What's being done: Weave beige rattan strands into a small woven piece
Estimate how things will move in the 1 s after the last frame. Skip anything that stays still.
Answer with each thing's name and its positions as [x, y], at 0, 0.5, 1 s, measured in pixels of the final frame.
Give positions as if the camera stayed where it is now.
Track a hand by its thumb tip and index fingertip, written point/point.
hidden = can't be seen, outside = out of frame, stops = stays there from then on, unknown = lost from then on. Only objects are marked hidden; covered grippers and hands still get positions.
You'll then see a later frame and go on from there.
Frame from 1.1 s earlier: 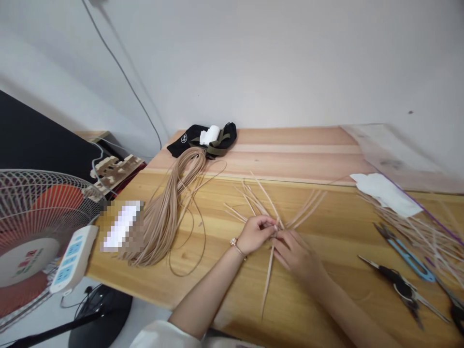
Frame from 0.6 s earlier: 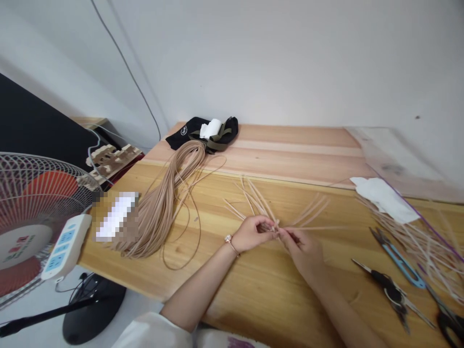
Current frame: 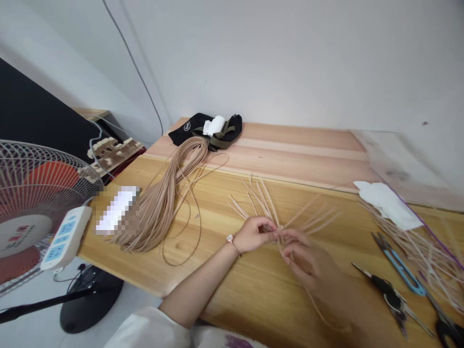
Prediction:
left hand: [281, 237]/[277, 235] [285, 240]/[279, 237] [253, 232]/[253, 225]
right hand: [288, 258]/[284, 263] [282, 237]/[284, 229] [279, 239]/[280, 237]

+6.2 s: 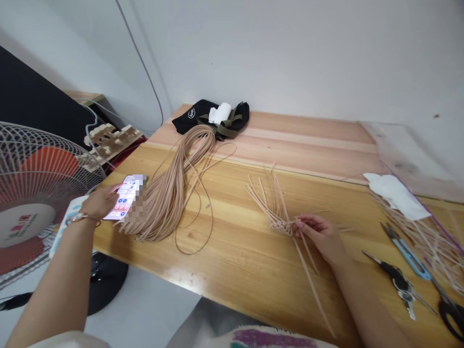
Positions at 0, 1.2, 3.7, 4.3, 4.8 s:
small woven rattan piece with loose strand ends: [284, 226] [284, 226] [284, 227] [294, 229] [289, 230]
left hand: [117, 192]/[120, 185] [114, 208]/[112, 202] [141, 185]/[127, 172] [298, 224]/[298, 224] [294, 223]/[293, 221]

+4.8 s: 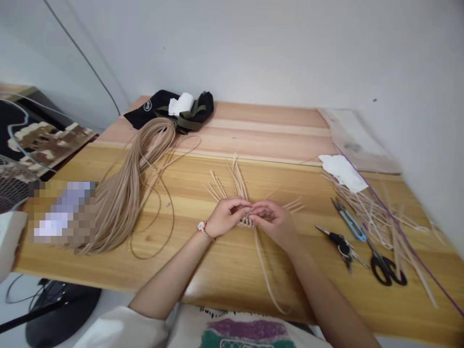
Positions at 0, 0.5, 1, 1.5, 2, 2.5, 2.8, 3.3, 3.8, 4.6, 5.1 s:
left hand: [251, 211]/[253, 209] [251, 209]/[254, 209] [250, 211]/[251, 210] [250, 210]/[251, 209] [251, 206]/[250, 205] [247, 208]/[250, 207] [247, 200]/[242, 204] [230, 183]/[237, 196] [254, 204]/[251, 209] [248, 205]/[246, 212] [247, 205]/[246, 211]
right hand: [249, 217]/[251, 209] [250, 216]/[252, 207] [250, 215]/[252, 209] [257, 208]/[257, 208] [252, 204]/[257, 196] [251, 205]/[255, 202] [251, 208]/[254, 205] [251, 207]/[254, 204] [252, 207]/[254, 205] [259, 201]/[262, 199] [259, 199]/[260, 198]

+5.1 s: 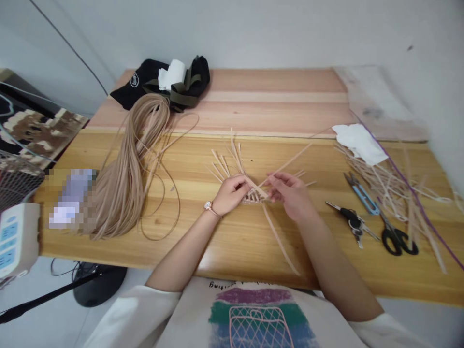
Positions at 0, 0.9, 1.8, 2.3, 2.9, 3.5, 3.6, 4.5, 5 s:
left hand: [254, 184]/[253, 190] [252, 175]/[251, 186] [255, 181]/[252, 192] [255, 181]/[257, 183] [252, 176]/[255, 182] [253, 179]/[252, 184] [259, 190]/[255, 182] [257, 191]/[248, 189] [257, 194]/[252, 189]
right hand: [267, 177]/[268, 176] [254, 187]/[259, 197] [259, 182]/[264, 191] [261, 181]/[267, 190] [262, 180]/[265, 188] [263, 178]/[266, 186] [265, 177]/[267, 185] [258, 184]/[259, 186] [265, 181]/[267, 184]

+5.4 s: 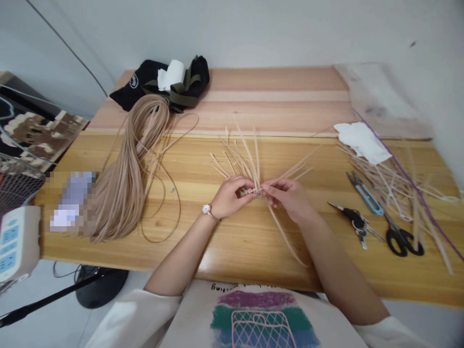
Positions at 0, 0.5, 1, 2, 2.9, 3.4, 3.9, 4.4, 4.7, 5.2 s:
small woven rattan piece with loose strand ends: [256, 190] [256, 190] [258, 190] [260, 193] [259, 194] [258, 195] [260, 197] stops
left hand: [258, 195]/[255, 190] [255, 192]/[258, 187] [257, 195]/[260, 187] [257, 198]/[260, 190] [255, 199]/[258, 194] [255, 199]/[259, 197] [256, 202]/[262, 201] stops
right hand: [261, 186]/[263, 188] [282, 169]/[278, 173] [275, 172]/[274, 178] [268, 187]/[267, 186] [271, 188]/[271, 187] [266, 195]/[264, 194] [264, 194]/[257, 193] [266, 190]/[261, 191] [266, 188]/[263, 189] [262, 190]/[261, 186]

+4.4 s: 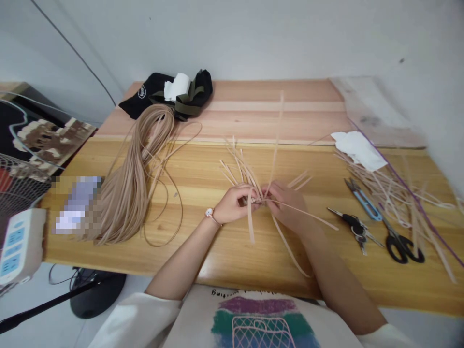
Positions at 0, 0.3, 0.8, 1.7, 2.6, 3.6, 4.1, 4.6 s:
right hand: [266, 196]/[261, 196] [266, 193]/[263, 194] [262, 195]/[261, 191] [268, 188]/[262, 194] [287, 180]/[287, 175] [264, 197]/[261, 199] [260, 199]/[262, 193] [263, 195]/[259, 192]

